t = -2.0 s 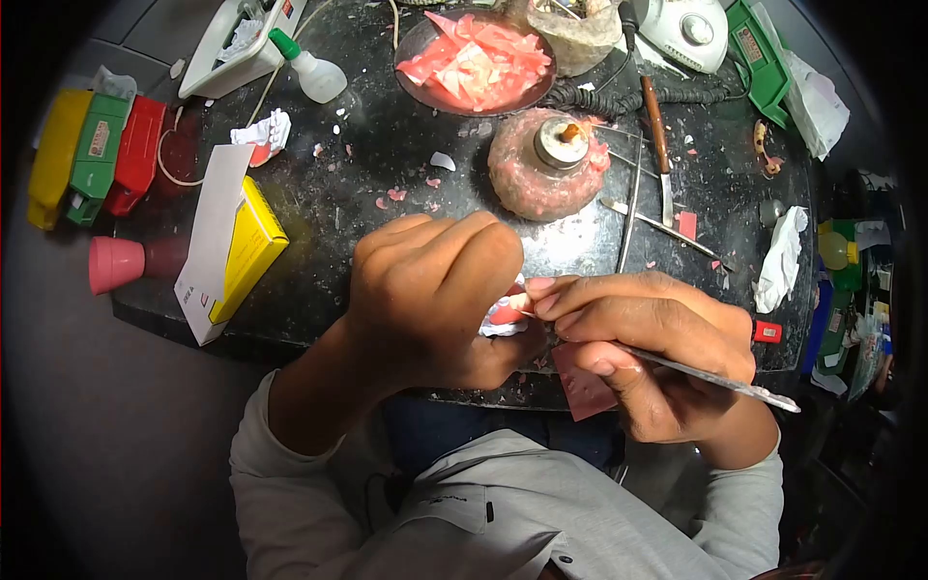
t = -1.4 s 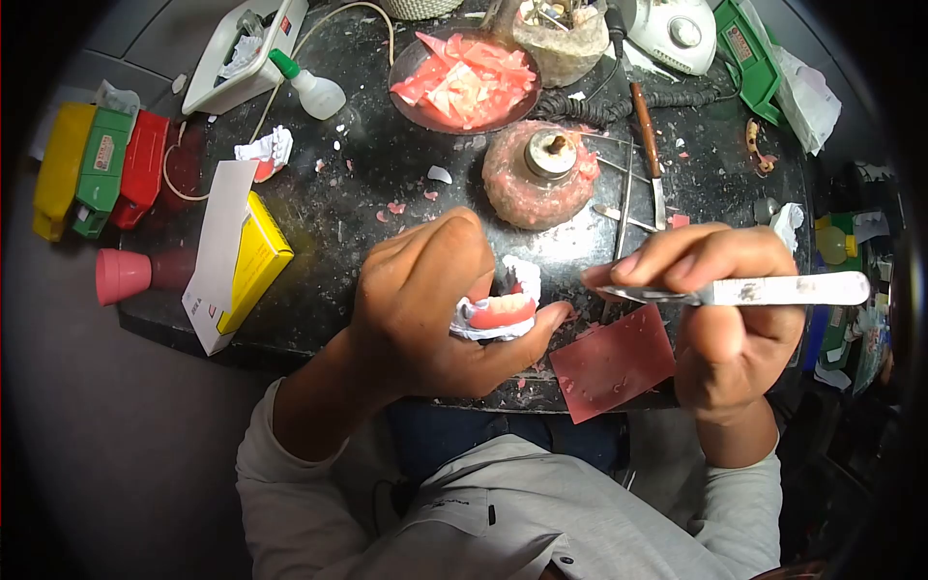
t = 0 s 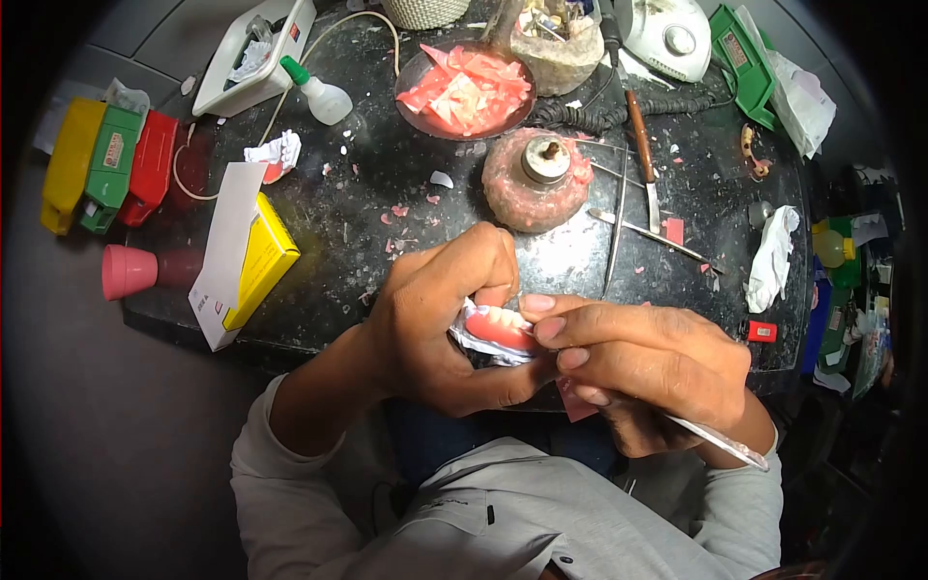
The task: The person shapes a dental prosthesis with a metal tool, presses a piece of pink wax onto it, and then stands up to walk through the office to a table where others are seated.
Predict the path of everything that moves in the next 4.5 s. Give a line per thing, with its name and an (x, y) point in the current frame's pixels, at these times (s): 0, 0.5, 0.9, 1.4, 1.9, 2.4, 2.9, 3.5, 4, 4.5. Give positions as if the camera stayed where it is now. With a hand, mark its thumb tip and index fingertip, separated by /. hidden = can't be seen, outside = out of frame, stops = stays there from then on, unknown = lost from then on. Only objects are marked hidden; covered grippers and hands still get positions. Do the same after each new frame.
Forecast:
white dental cast with pink wax denture: (497, 329) (495, 330) (494, 331) (493, 331) (494, 328) (493, 337) (483, 349) (482, 368) (481, 370) (494, 336)
flat-handled metal scalpel: (642, 405) (641, 403) (645, 402) (645, 403) (646, 401) (645, 406) (656, 393) (649, 400) (650, 394) (712, 336)
right hand: (561, 387)/(565, 348) (561, 383)/(562, 347) (561, 381)/(563, 346) (566, 375)/(570, 356) (562, 384)/(564, 342) (569, 383)/(571, 372) (580, 382)/(587, 370) (567, 400)/(559, 381) (571, 397)/(575, 387) (665, 382)/(651, 324)

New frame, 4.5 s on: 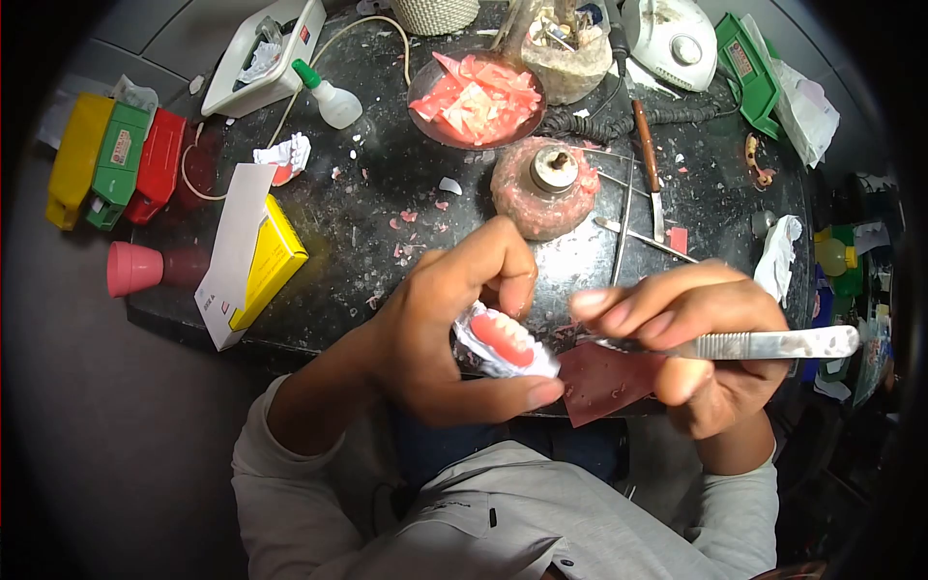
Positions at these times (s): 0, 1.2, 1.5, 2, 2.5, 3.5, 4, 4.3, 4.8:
white dental cast with pink wax denture: (502, 342) (506, 323) (507, 322) (509, 321) (517, 314) (512, 302) (510, 306) (503, 322) (501, 323)
flat-handled metal scalpel: (713, 345) (627, 413) (628, 412) (631, 409) (693, 383) (633, 404) (646, 390) (663, 348) (658, 347)
left hand: (541, 404)/(513, 310) (565, 383)/(515, 281) (564, 382)/(514, 279) (566, 376)/(510, 282) (566, 377)/(505, 290) (559, 318)/(496, 277) (567, 346)/(500, 273) (565, 353)/(504, 285) (548, 321)/(497, 290)
right hand: (667, 389)/(655, 333) (576, 384)/(575, 354) (574, 379)/(571, 350) (572, 374)/(576, 341) (635, 371)/(621, 319) (562, 348)/(572, 322) (575, 350)/(582, 321) (594, 333)/(589, 315) (587, 333)/(581, 320)

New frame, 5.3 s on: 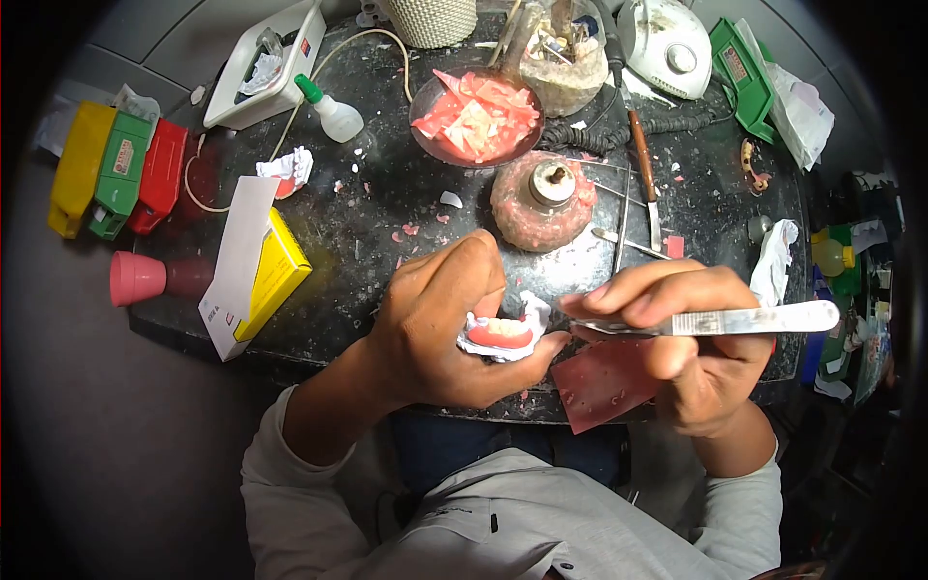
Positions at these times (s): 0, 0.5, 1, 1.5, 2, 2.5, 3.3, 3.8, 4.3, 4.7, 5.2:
white dental cast with pink wax denture: (503, 329) (507, 322) (497, 341) (503, 399) (497, 412) (496, 414) (502, 374) (511, 341) (508, 337) (511, 340) (508, 349)
flat-handled metal scalpel: (706, 323) (698, 342) (650, 368) (632, 396) (624, 393) (625, 390) (654, 363) (629, 383) (622, 393) (633, 381) (628, 382)
left hand: (546, 331)/(491, 304) (549, 329)/(501, 283) (525, 357)/(496, 278) (515, 405)/(553, 311) (504, 431)/(555, 317) (503, 434)/(558, 322) (523, 388)/(530, 285) (570, 371)/(515, 259) (563, 369)/(515, 255) (552, 368)/(514, 255) (536, 375)/(518, 262)
right hand: (653, 337)/(640, 309) (618, 350)/(626, 314) (594, 387)/(595, 327) (567, 418)/(558, 389) (562, 420)/(555, 389) (560, 414)/(554, 391) (586, 363)/(587, 342) (552, 367)/(557, 343) (546, 375)/(549, 350) (552, 371)/(554, 346) (558, 373)/(553, 349)

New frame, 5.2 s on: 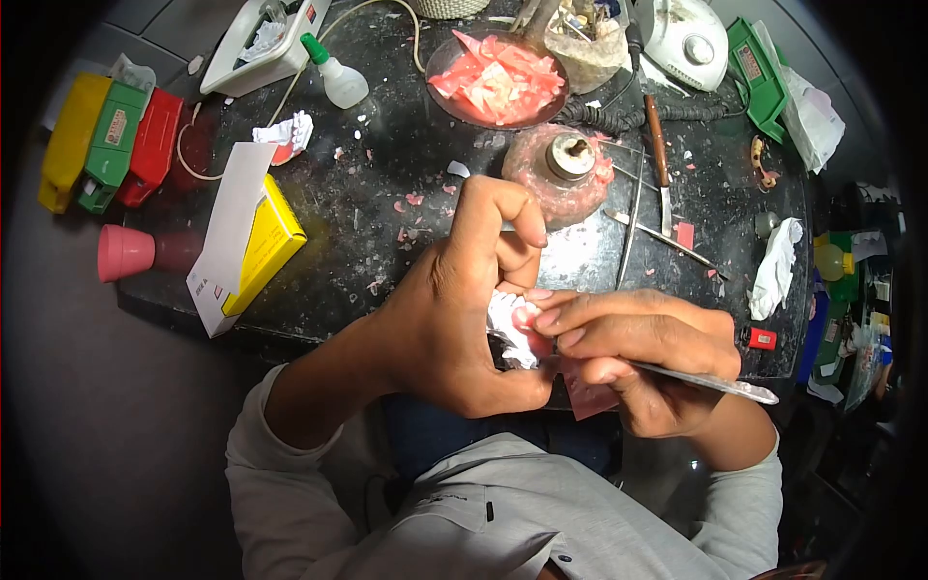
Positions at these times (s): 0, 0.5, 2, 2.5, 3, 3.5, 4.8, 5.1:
white dental cast with pink wax denture: (519, 328) (526, 315) (519, 315) (492, 318) (487, 270) (474, 264) (504, 364) (506, 363)
flat-handled metal scalpel: (650, 367) (654, 348) (741, 320) (699, 401) (750, 358) (706, 302) (670, 357) (673, 356)
left hand: (546, 357)/(534, 235) (544, 337)/(531, 233) (564, 357)/(530, 219) (545, 336)/(473, 222) (540, 261)/(465, 203) (527, 270)/(443, 172) (515, 409)/(571, 277) (511, 401)/(567, 277)
right hand: (576, 355)/(573, 329) (578, 325)/(575, 314) (700, 377)/(671, 303) (647, 482)/(637, 375) (665, 405)/(669, 336) (623, 325)/(630, 307) (619, 372)/(598, 366) (621, 371)/(605, 365)

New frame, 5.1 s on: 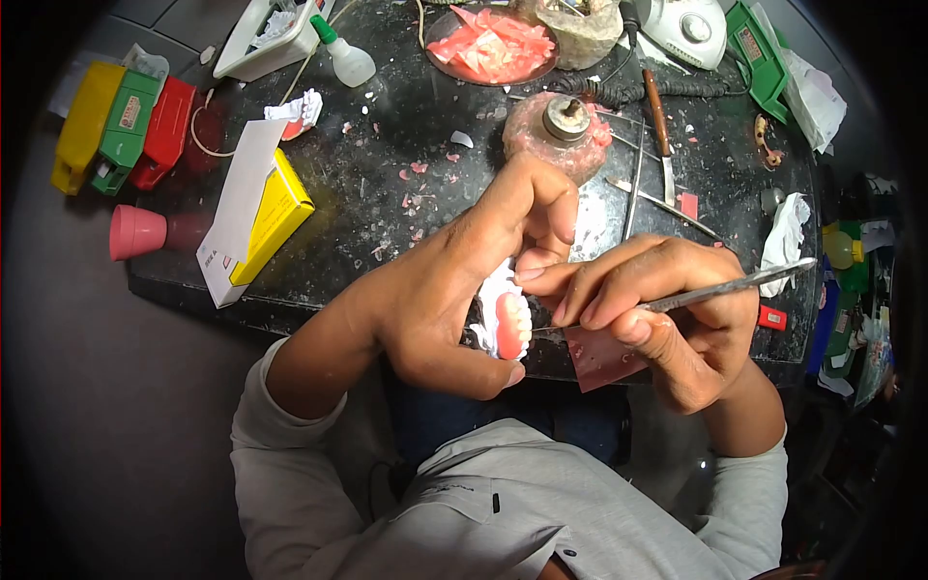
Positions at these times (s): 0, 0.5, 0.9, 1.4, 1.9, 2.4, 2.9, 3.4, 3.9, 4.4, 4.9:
white dental cast with pink wax denture: (503, 315) (502, 313) (501, 312) (501, 307) (502, 309) (502, 305) (307, 217) (319, 241) (499, 406) (536, 363) (493, 348)
flat-handled metal scalpel: (674, 302) (671, 316) (675, 343) (673, 356) (677, 337) (697, 296) (681, 353) (678, 345) (601, 383) (669, 336) (706, 325)
left hand: (509, 357)/(563, 227) (509, 361)/(562, 228) (512, 362)/(562, 228) (513, 360)/(559, 226) (511, 364)/(566, 230) (516, 356)/(558, 222) (209, 198)/(420, 81) (274, 88)/(428, 105) (430, 225)/(568, 258) (454, 402)/(525, 272) (447, 428)/(499, 270)
right hand: (620, 315)/(604, 314) (621, 327)/(597, 319) (599, 349)/(596, 336) (581, 355)/(591, 332) (593, 339)/(592, 328) (626, 317)/(620, 292) (615, 433)/(599, 333) (578, 401)/(581, 339) (555, 399)/(558, 354) (618, 329)/(614, 289) (648, 312)/(642, 272)

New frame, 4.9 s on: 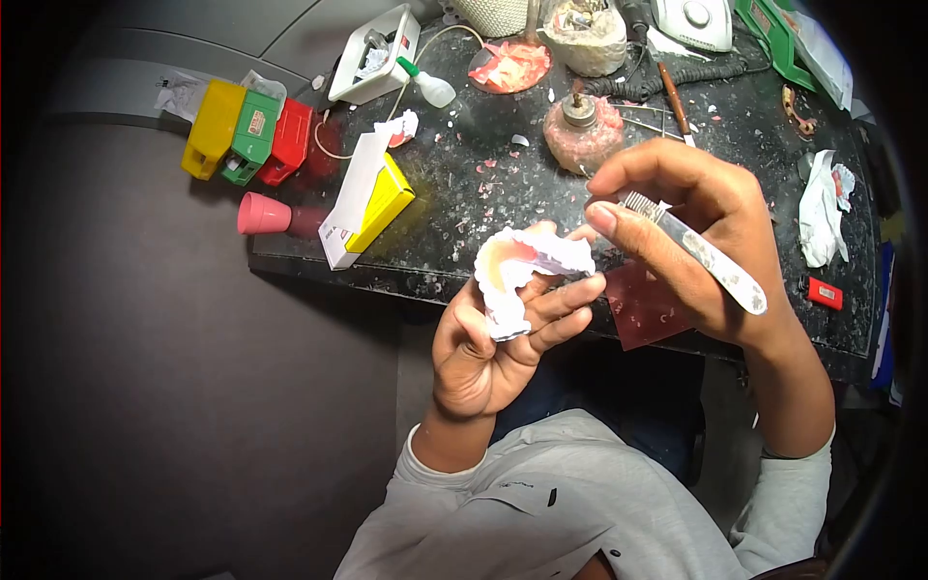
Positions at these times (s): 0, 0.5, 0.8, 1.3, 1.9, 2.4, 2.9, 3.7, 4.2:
white dental cast with pink wax denture: (518, 268) (515, 269) (498, 263) (478, 269) (476, 262) (469, 265) (472, 262) (477, 269) (468, 269)
flat-handled metal scalpel: (679, 232) (675, 237) (677, 237) (664, 244) (637, 265) (617, 265) stops
left hand: (471, 315)/(531, 220) (489, 335)/(514, 217) (394, 306)/(528, 231) (388, 283)/(527, 243) (387, 284)/(512, 236) (378, 309)/(498, 231) (384, 299)/(499, 224) (387, 305)/(487, 222) (381, 277)/(480, 211)
right hand: (613, 217)/(609, 192) (613, 225)/(613, 205) (613, 222)/(612, 205) (606, 234)/(602, 218) (589, 274)/(595, 239) (584, 295)/(586, 238) stops

